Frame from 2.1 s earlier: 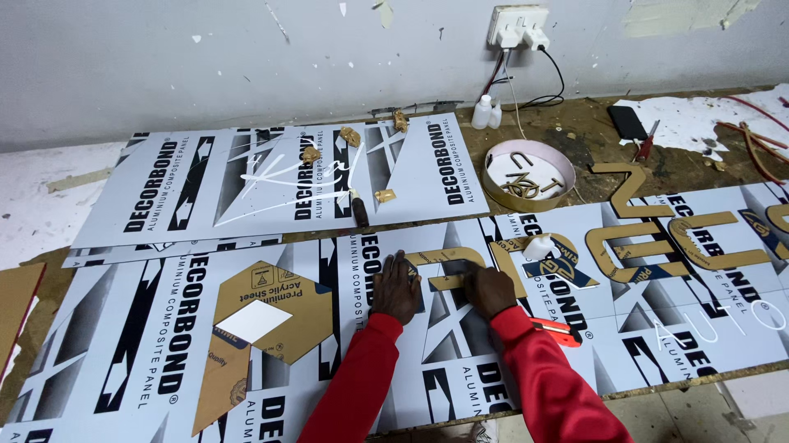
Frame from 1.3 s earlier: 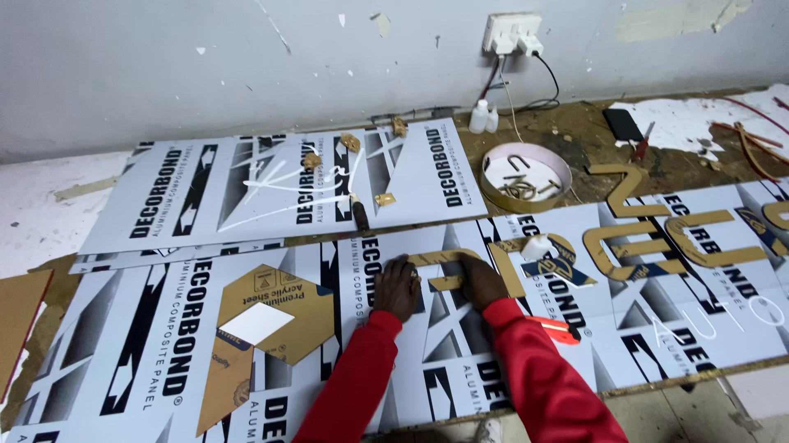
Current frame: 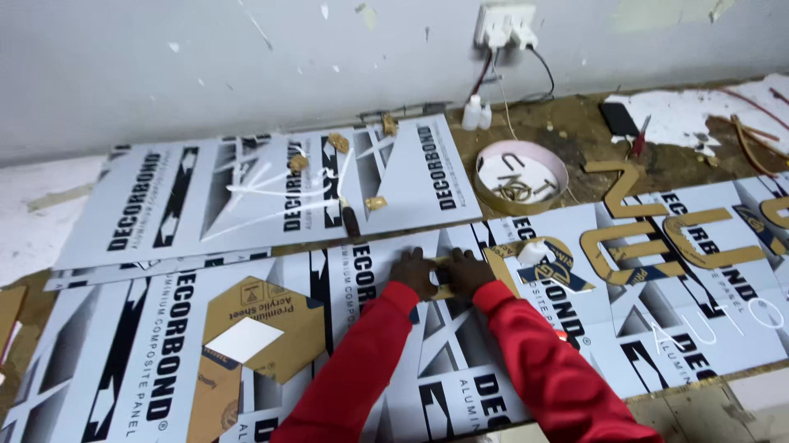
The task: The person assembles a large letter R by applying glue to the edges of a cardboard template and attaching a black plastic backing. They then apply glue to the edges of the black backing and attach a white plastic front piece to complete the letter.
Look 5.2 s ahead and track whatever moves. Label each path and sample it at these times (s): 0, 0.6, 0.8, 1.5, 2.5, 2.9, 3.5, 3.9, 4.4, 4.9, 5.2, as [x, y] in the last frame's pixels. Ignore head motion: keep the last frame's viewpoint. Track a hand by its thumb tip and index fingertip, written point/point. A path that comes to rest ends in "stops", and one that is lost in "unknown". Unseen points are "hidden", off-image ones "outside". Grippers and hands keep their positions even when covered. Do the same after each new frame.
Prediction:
orange utility knife: [562, 335] [562, 335] [562, 335] [528, 334] [633, 293] [684, 303] stops
small white glue bottle: [531, 252] [531, 252] [531, 252] [531, 252] [531, 252] [531, 252] [555, 245] [548, 254] [582, 241] stops
left hand: [434, 288]/[433, 267] [423, 292]/[417, 267] [414, 314]/[405, 288] [419, 313]/[408, 288] [532, 288]/[513, 265] [542, 282]/[515, 262] [522, 274]/[505, 249] [526, 271]/[513, 252] [516, 271]/[505, 253] [514, 270]/[519, 246] [503, 266]/[508, 242]
right hand: [453, 285]/[446, 267] [457, 288]/[451, 264] [468, 298]/[466, 276] [523, 340]/[531, 321] [611, 299]/[613, 284] [578, 275]/[580, 254] [554, 250]/[560, 244] [546, 260]/[551, 245] [576, 249]/[584, 243] [578, 248]/[590, 249] [579, 251]/[590, 249]

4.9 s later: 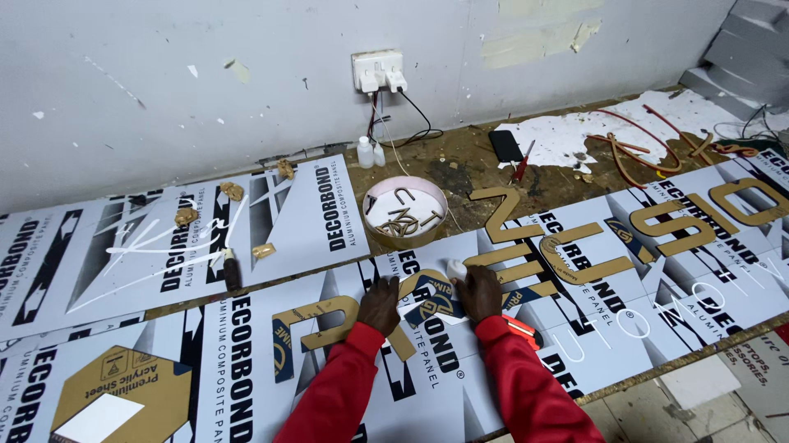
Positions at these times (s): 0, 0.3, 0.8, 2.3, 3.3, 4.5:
brown paper-covered black letter R: [417, 300] [405, 301] [374, 295] [357, 328] [376, 302] [373, 307]
orange utility knife: [521, 329] [521, 329] [521, 329] [480, 322] [420, 342] [426, 366]
left hand: [392, 307]/[395, 282] [377, 305]/[379, 279] [372, 302]/[380, 290] [376, 347]/[366, 308] [374, 327]/[389, 303] [393, 327]/[391, 300]
right hand: [451, 278]/[465, 277] [453, 280]/[465, 277] [451, 279]/[463, 274] [485, 330]/[487, 305] [411, 311]/[417, 306] [429, 314]/[421, 320]

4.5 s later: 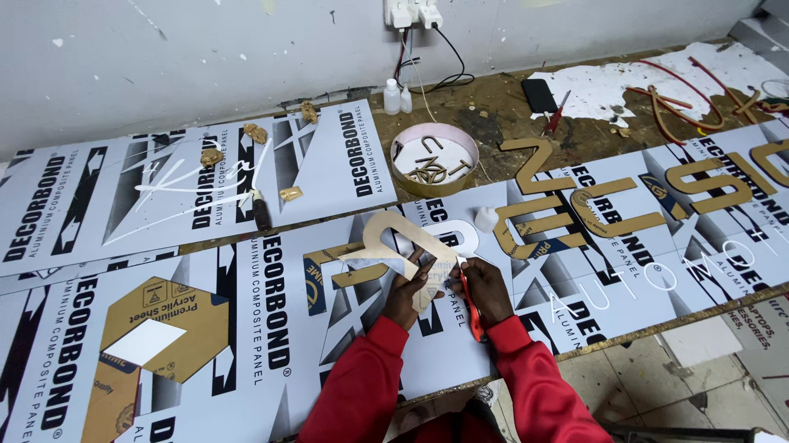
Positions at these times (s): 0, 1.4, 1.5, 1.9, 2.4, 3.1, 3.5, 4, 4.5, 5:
right hand: [462, 263]/[454, 268] [458, 259]/[451, 263] [457, 258]/[450, 263] [457, 260]/[451, 265] [461, 261]/[453, 261] [460, 257]/[458, 254] [463, 255]/[459, 253] [467, 252]/[461, 255] [465, 252]/[462, 259] [462, 252]/[467, 265]

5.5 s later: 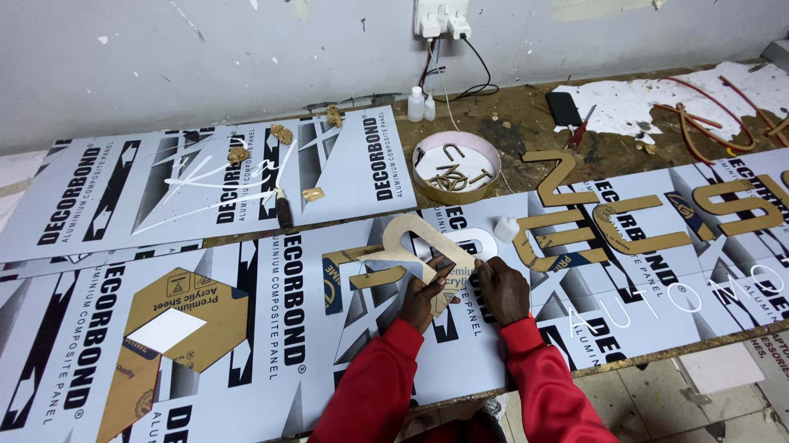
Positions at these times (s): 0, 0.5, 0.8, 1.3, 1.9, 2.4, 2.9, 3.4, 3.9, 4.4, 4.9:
left hand: [445, 279]/[444, 256] [445, 278]/[444, 257] [445, 277]/[444, 257] [438, 273]/[437, 257] [439, 272]/[438, 256] [440, 271]/[438, 256] [440, 273]/[437, 259] [441, 273]/[440, 261] [442, 261]/[431, 281] [443, 260]/[428, 283] [436, 272]/[436, 264]
right hand: [478, 263]/[487, 277] [476, 263]/[484, 280] [471, 263]/[481, 282] [475, 257]/[474, 268] [457, 260]/[470, 263] [462, 256]/[471, 267] [461, 260]/[466, 267] [455, 262]/[463, 271] [454, 265]/[462, 277] [453, 266]/[461, 281] [449, 265]/[458, 283]

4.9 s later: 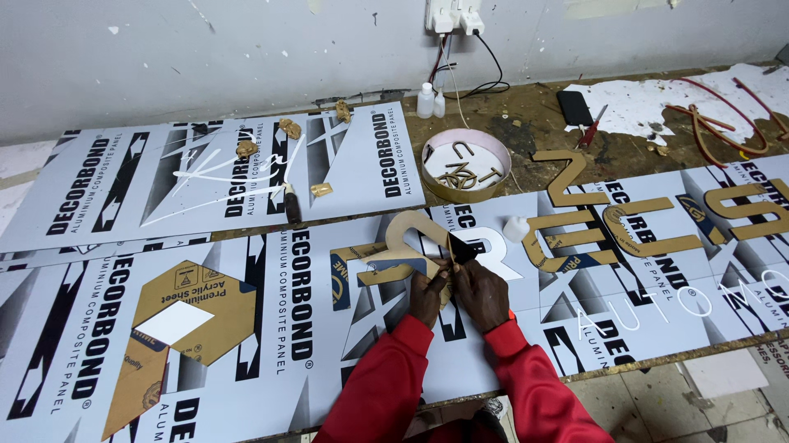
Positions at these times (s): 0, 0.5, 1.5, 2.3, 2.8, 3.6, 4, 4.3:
left hand: [444, 271]/[444, 263] [435, 251]/[431, 264] [438, 263]/[435, 253] [439, 264]/[438, 253] [438, 263]/[435, 251] [436, 262]/[434, 253] [438, 262]/[439, 252] [419, 252]/[436, 249]
right hand: [457, 264]/[466, 282] [434, 274]/[436, 279] [464, 260]/[455, 257] [491, 249]/[484, 244] [497, 251]/[488, 246] [567, 282]/[567, 266] [475, 270]/[472, 265] [452, 268]/[459, 270]

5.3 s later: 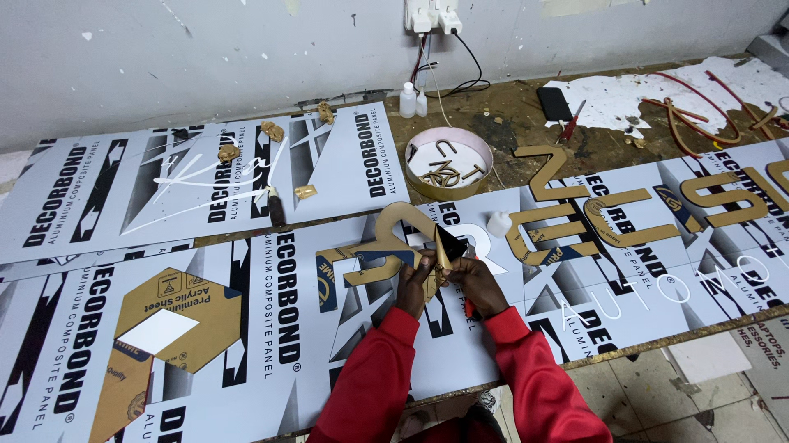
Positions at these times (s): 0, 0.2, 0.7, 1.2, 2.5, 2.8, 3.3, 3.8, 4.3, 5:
right hand: [440, 270]/[442, 272] [437, 270]/[441, 274] [440, 265]/[440, 270] [440, 265]/[440, 270] [439, 264]/[438, 272] [439, 263]/[438, 269] [440, 264]/[439, 271] [438, 263]/[438, 271] [454, 260]/[452, 267] [455, 263]/[453, 253]

